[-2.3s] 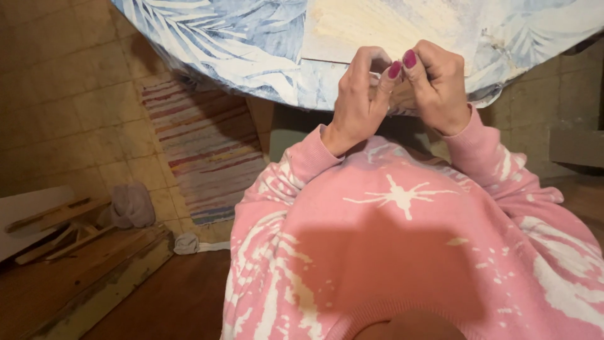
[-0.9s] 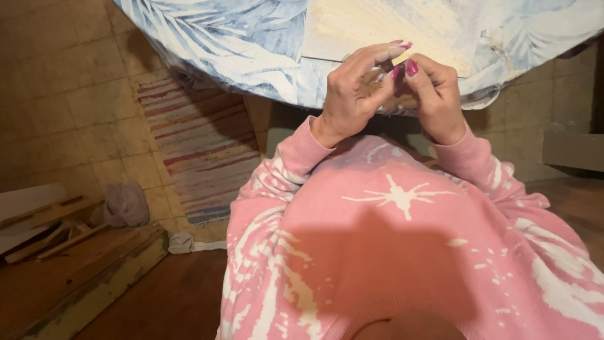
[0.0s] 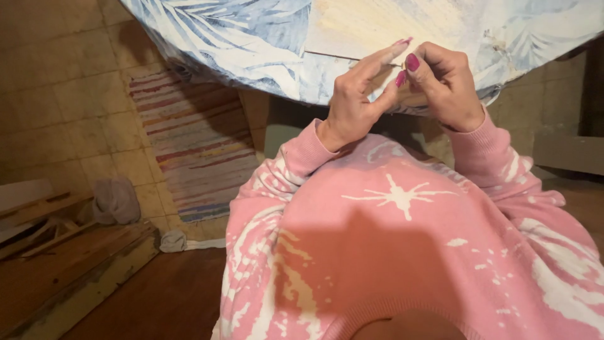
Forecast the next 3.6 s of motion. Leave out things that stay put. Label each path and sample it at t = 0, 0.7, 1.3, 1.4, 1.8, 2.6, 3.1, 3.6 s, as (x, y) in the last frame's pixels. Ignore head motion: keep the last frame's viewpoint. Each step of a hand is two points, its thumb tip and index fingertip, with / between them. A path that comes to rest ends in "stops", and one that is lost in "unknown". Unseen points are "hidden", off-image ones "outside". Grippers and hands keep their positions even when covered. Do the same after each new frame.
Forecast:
left hand: (395, 83)/(403, 48) (400, 111)/(392, 57) (401, 116)/(391, 56) (401, 117)/(391, 56) (395, 119)/(386, 56) (394, 119)/(384, 57) (385, 83)/(390, 48) (382, 80)/(389, 48)
right hand: (411, 61)/(407, 73) (388, 33)/(395, 27) (406, 39)/(413, 41) (378, 25)/(384, 18) (430, 58)/(436, 60) (443, 67)/(450, 67) (403, 48)/(402, 61) (414, 70)/(401, 67)

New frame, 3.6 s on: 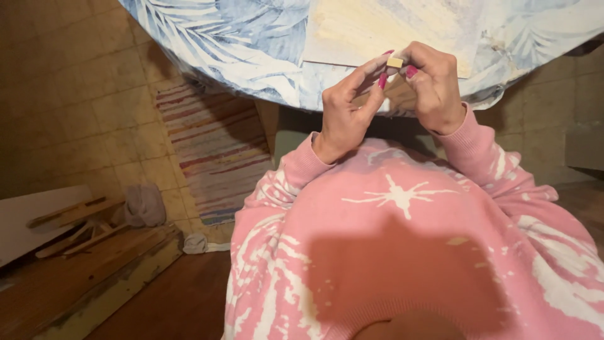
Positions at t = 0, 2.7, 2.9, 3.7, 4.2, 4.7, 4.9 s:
small yellow pastel stick: (395, 62) hidden hidden (385, 51) (391, 56) hidden hidden
right hand: (413, 72)/(401, 69) (420, 70)/(422, 59) (418, 63)/(419, 54) (392, 46)/(392, 62) (398, 52)/(387, 61) (436, 62)/(449, 58) (449, 59)/(464, 60)

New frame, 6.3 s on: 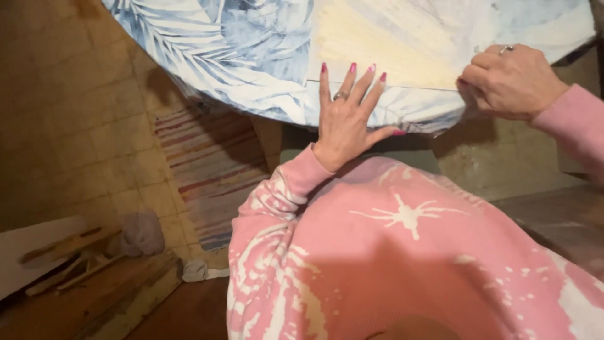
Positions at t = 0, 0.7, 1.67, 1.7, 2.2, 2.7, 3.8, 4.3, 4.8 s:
left hand: (400, 130)/(384, 72) (399, 97)/(400, 59) (391, 94)/(394, 65) (391, 94)/(393, 65) (392, 94)/(392, 65) (392, 93)/(392, 68) (406, 136)/(396, 80) (402, 139)/(393, 80) (403, 142)/(393, 80)
right hand: (453, 79)/(461, 79) (406, 70)/(408, 78) (405, 60)/(418, 70) (405, 60)/(417, 70) (408, 66)/(414, 77) (403, 76)/(405, 80) (401, 52)/(410, 51) (384, 43)/(390, 42) (423, 70)/(429, 70)

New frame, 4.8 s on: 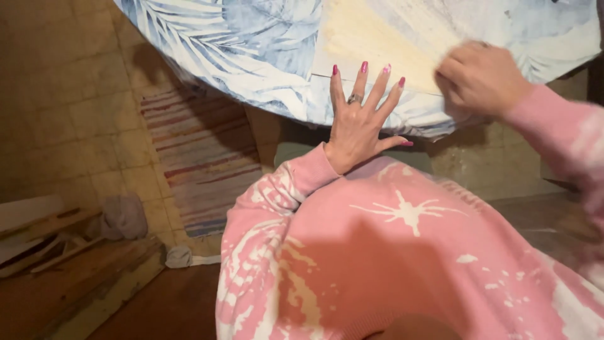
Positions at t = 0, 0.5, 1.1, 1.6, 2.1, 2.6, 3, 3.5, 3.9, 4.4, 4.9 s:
left hand: (407, 142)/(403, 78) (403, 143)/(403, 81) (404, 142)/(402, 81) (405, 144)/(404, 80) (403, 141)/(400, 78) (401, 139)/(398, 78) (410, 125)/(398, 74) (401, 101)/(416, 67) (406, 101)/(413, 79) (406, 101)/(406, 79) (421, 124)/(407, 70)
right hand: (434, 70)/(440, 70) (421, 64)/(429, 64) (399, 41)/(408, 40) (404, 40)/(414, 42) (445, 73)/(459, 77) (418, 56)/(428, 56) (439, 87)/(446, 88) (423, 85)/(425, 90) (425, 82)/(431, 92) (422, 85)/(423, 93) (445, 68)/(454, 67)

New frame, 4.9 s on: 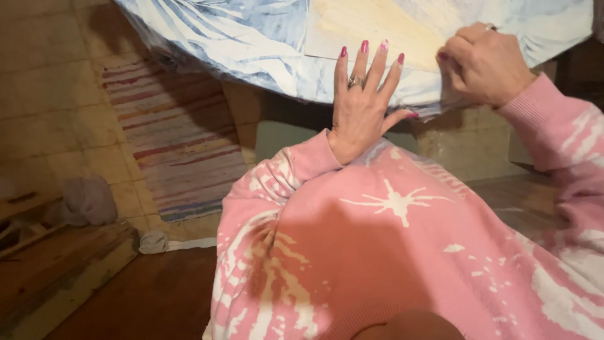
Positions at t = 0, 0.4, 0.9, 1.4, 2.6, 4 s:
left hand: (410, 112)/(399, 55) (405, 119)/(399, 60) (405, 124)/(400, 64) (402, 124)/(399, 62) (390, 90)/(391, 48) (389, 126)/(386, 59)
right hand: (436, 55)/(445, 54) (404, 30)/(411, 31) (399, 20)/(407, 22) (456, 58)/(462, 58) (407, 54)/(410, 73) (418, 21)/(423, 23)

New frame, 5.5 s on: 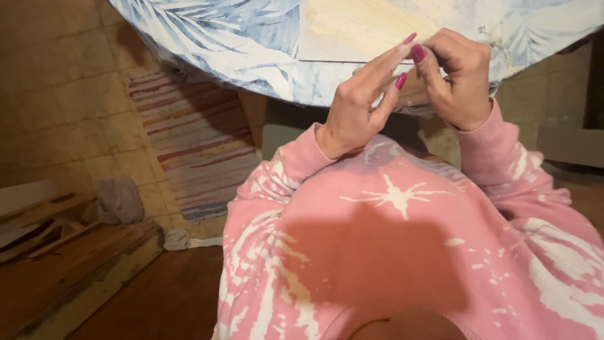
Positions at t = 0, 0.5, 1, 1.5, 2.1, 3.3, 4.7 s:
small yellow pastel stick: (418, 43) (417, 49) (410, 57) (407, 59) hidden hidden hidden
left hand: (395, 83)/(406, 44) (398, 90)/(408, 49) (395, 78)/(401, 47) (394, 74)/(399, 50) (405, 101)/(397, 45) (398, 119)/(394, 54) (397, 123)/(392, 55)
right hand: (418, 50)/(418, 58) (422, 46)/(423, 60) (416, 56)/(427, 64) (416, 53)/(414, 70) (460, 54)/(463, 51) outside (396, 11)/(408, 12)

